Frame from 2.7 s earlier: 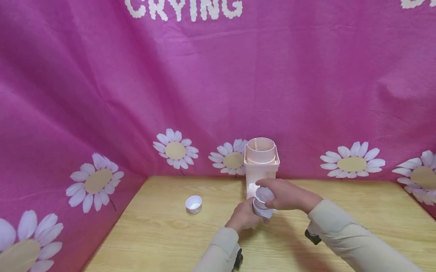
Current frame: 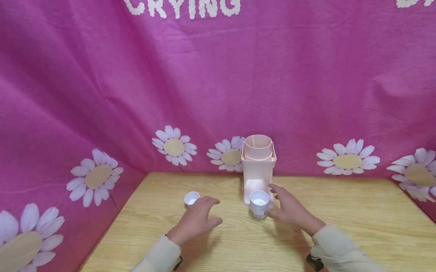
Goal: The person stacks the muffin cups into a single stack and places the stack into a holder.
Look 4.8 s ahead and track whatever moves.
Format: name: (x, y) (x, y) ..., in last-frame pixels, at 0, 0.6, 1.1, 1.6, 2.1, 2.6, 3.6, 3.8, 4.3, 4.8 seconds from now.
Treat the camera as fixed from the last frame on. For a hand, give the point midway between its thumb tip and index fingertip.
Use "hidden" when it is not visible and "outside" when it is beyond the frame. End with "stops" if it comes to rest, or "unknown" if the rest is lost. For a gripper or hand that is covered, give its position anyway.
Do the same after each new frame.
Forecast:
white patterned muffin cup: (191, 199) (191, 199) (192, 200) (192, 199) (187, 195) (194, 185) (211, 172) (213, 174) (228, 182) (242, 188)
left hand: (223, 207) (190, 192) (198, 194) (198, 198) (191, 194) (197, 189) (214, 173) (218, 175) (235, 183) (249, 190)
right hand: (267, 197) (256, 197) (254, 199) stops

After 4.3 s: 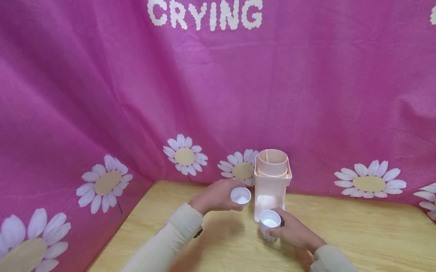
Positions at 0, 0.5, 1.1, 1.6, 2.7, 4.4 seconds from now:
white patterned muffin cup: (240, 197) (255, 204) (270, 213) (269, 213) (271, 218) hidden
left hand: (247, 197) (261, 206) (275, 216) (275, 212) (273, 212) (258, 198)

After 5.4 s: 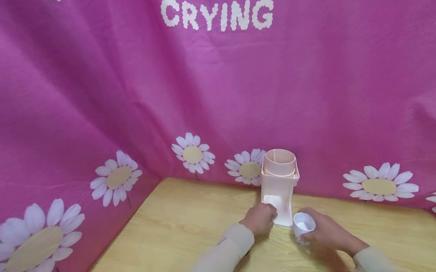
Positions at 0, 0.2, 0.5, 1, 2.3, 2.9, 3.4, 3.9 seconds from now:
stack of white patterned muffin cups: (304, 227) (316, 219) (327, 197) (330, 179) (295, 138) (282, 147) (282, 148) hidden
right hand: (298, 223) (308, 212) (320, 191) (323, 172) (291, 133) (279, 143) (278, 147) unknown

